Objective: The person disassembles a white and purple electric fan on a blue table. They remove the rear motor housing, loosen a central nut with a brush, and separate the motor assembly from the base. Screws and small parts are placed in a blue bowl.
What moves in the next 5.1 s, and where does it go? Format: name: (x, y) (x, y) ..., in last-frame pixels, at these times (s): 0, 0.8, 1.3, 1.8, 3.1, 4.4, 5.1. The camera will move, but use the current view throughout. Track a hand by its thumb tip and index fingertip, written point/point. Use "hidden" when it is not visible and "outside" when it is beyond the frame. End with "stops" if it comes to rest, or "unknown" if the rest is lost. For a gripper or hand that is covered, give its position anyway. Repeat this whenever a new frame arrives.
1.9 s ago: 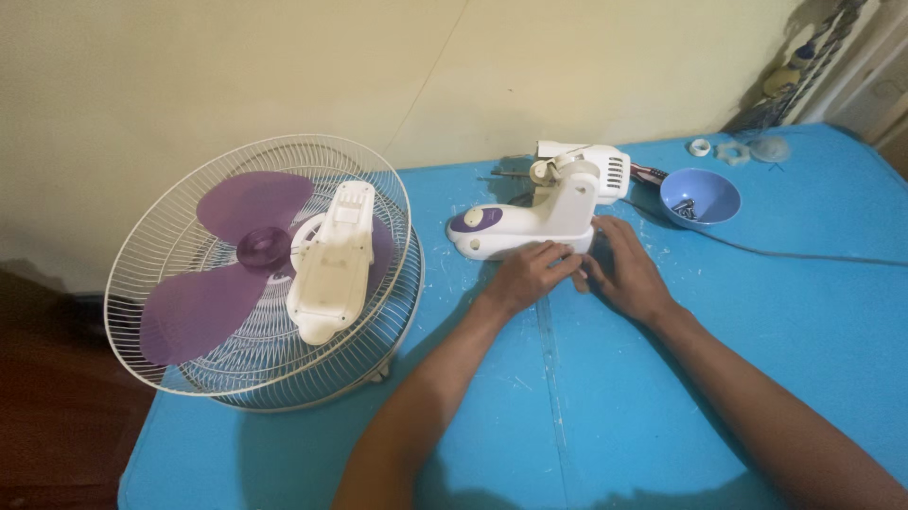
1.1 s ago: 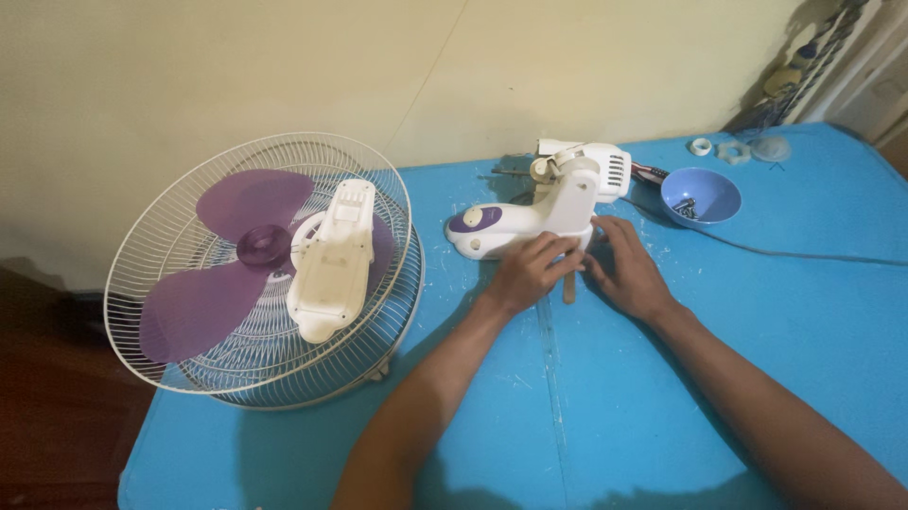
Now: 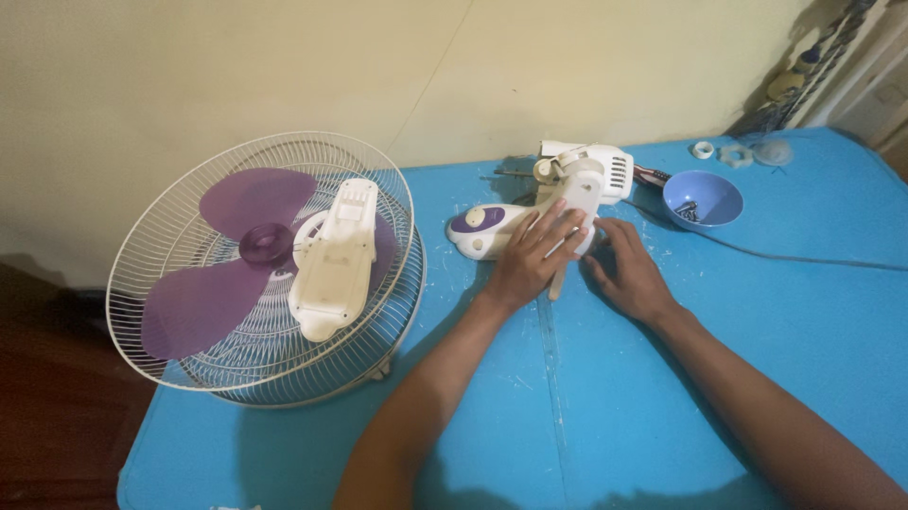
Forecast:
small wooden-handled brush: (559, 276) (551, 281) (547, 285) (536, 242) (553, 277) (533, 253) (550, 265)
left hand: (574, 258)/(584, 229) (550, 279)/(559, 266) (554, 275)/(555, 264) (546, 253)/(542, 226) (563, 281)/(560, 269) (545, 264)/(548, 255) (558, 270)/(552, 260)

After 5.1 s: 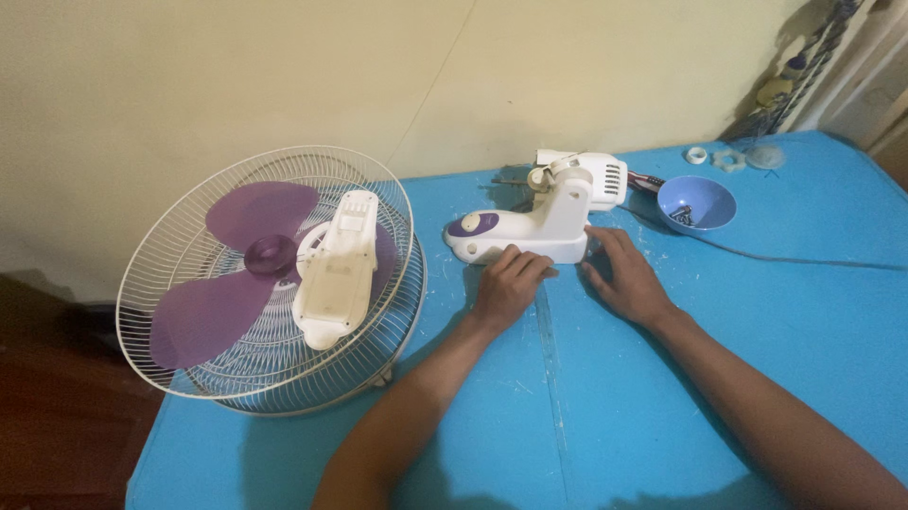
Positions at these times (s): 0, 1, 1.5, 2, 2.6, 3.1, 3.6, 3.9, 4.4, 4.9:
small wooden-handled brush: (546, 271) (545, 269) (534, 258) (527, 254) (529, 257) (524, 249) (525, 253) (518, 248) (511, 244) (526, 254)
left hand: (555, 275)/(548, 265) (550, 270)/(546, 259) (547, 268)/(544, 260) (536, 261)/(544, 252) (530, 263)/(541, 253) (534, 263)/(539, 258) (536, 264)/(540, 260) (537, 259)/(533, 254) (521, 255)/(526, 247) (522, 252)/(527, 247)

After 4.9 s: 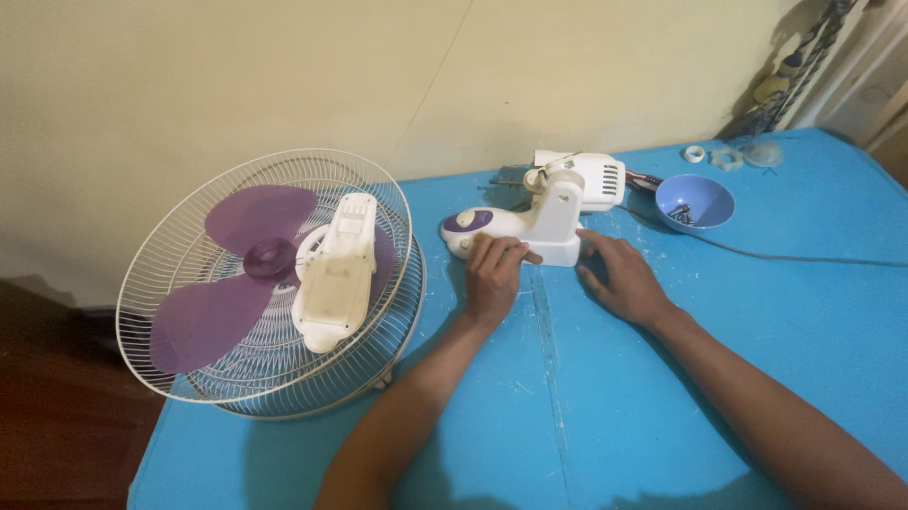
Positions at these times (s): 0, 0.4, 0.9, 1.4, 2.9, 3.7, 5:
small wooden-handled brush: (524, 254) (521, 247) (530, 254) (527, 252) (532, 257) (538, 261) (544, 264)
left hand: (519, 252)/(524, 247) (529, 250)/(521, 249) (527, 257)/(525, 251) (534, 256)/(526, 254) (537, 260)/(531, 257) (541, 264)/(535, 259) (543, 267)/(540, 263)

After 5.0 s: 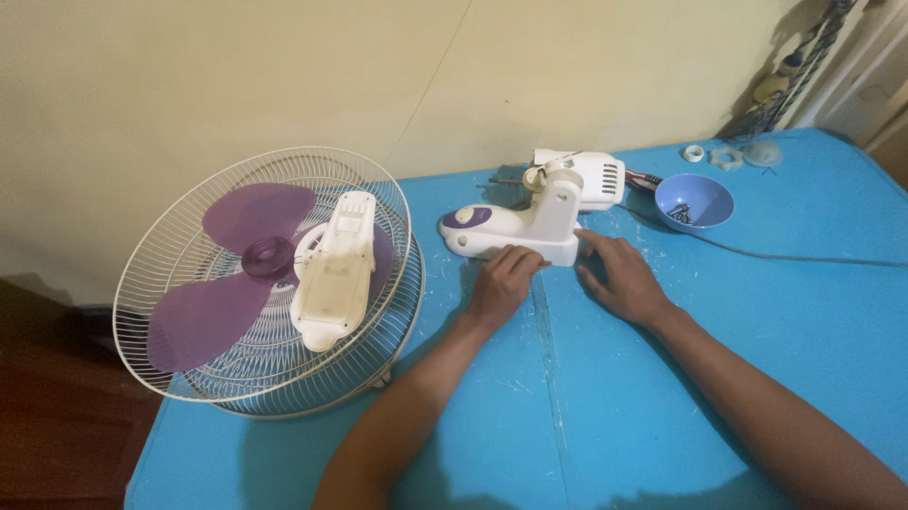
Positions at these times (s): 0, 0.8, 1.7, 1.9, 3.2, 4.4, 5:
white and purple fan motor and base assembly: (552, 218) (551, 219) (550, 214) (550, 214) (550, 214) (569, 210) (574, 214)
small wooden-handled brush: (542, 264) (554, 278) (559, 287) (556, 280) (562, 279) (605, 251) (620, 242)
left hand: (541, 267)/(538, 262) (565, 299)/(560, 294) (566, 289)/(554, 283) (561, 289)/(552, 276) (532, 260)/(497, 214) (557, 279)/(530, 247) (578, 303)/(544, 259)
right hand: (582, 274)/(578, 229) (581, 274)/(578, 230) (580, 276)/(577, 243) (574, 296)/(555, 267) (559, 290)/(549, 272) (594, 253)/(587, 243) (605, 243)/(604, 233)

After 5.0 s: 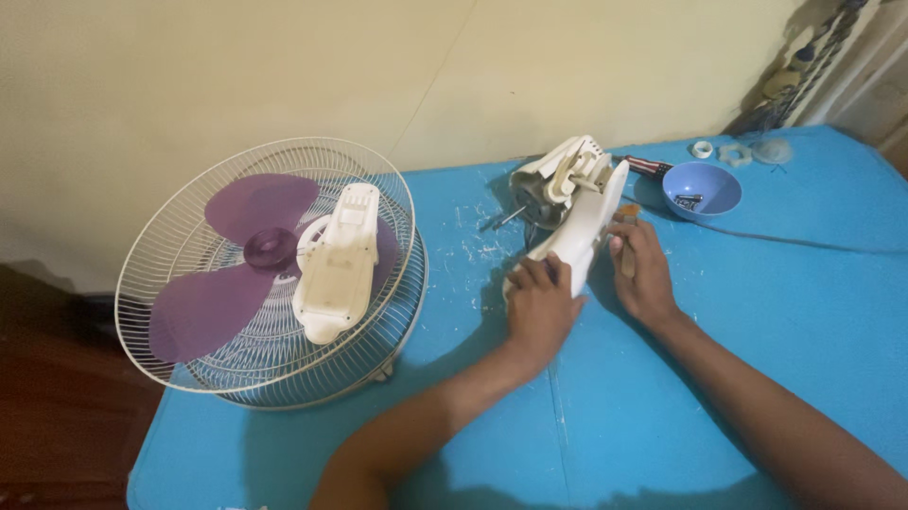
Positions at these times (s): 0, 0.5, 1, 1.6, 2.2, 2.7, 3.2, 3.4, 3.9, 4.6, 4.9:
white and purple fan motor and base assembly: (580, 210) (577, 211) (578, 208) (571, 204) stops
small wooden-handled brush: (627, 238) (633, 228) (607, 259) (555, 233) (555, 216) stops
left hand: (584, 300)/(550, 255) (610, 336)/(605, 282) (542, 258)/(526, 271) (531, 265)/(532, 252) (545, 272)/(546, 260) stops
right hand: (611, 239)/(611, 229) (607, 232)/(615, 224) (595, 253)/(590, 241) (552, 238)/(557, 229) (557, 244)/(548, 227) (555, 235)/(554, 219) (553, 249)/(543, 226) (552, 237)/(549, 219) (550, 242)/(543, 220) (556, 242)/(547, 226) (553, 234)/(550, 223)

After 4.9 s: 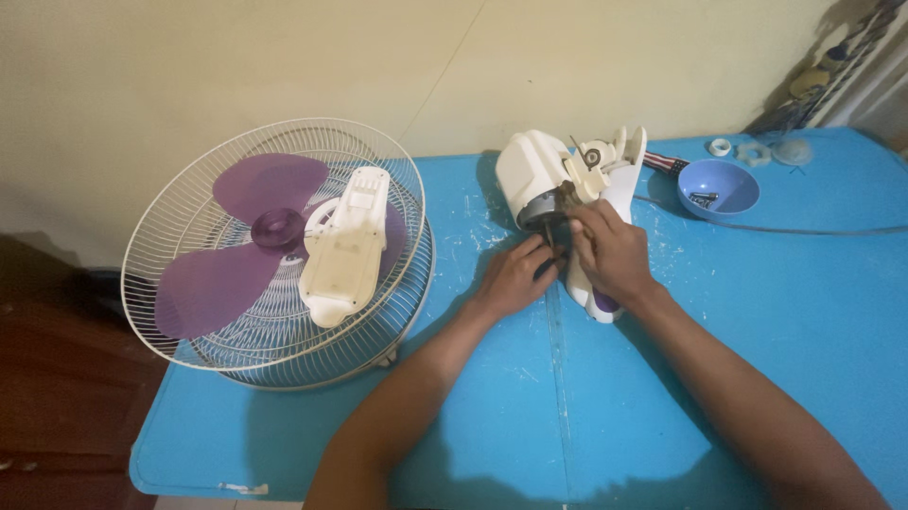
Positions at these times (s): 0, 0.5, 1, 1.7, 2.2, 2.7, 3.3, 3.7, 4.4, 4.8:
small wooden-handled brush: (572, 210) (573, 209) (573, 208) (568, 207) (549, 216) (550, 224) (556, 221) (563, 209) (552, 213) (550, 220)
right hand: (571, 224)/(569, 212) (571, 224)/(566, 204) (571, 228)/(567, 208) (563, 227)/(558, 201) (551, 247)/(544, 220) (556, 252)/(543, 228) (552, 243)/(548, 221) (563, 235)/(556, 209) (551, 241)/(543, 212) (552, 245)/(542, 218)

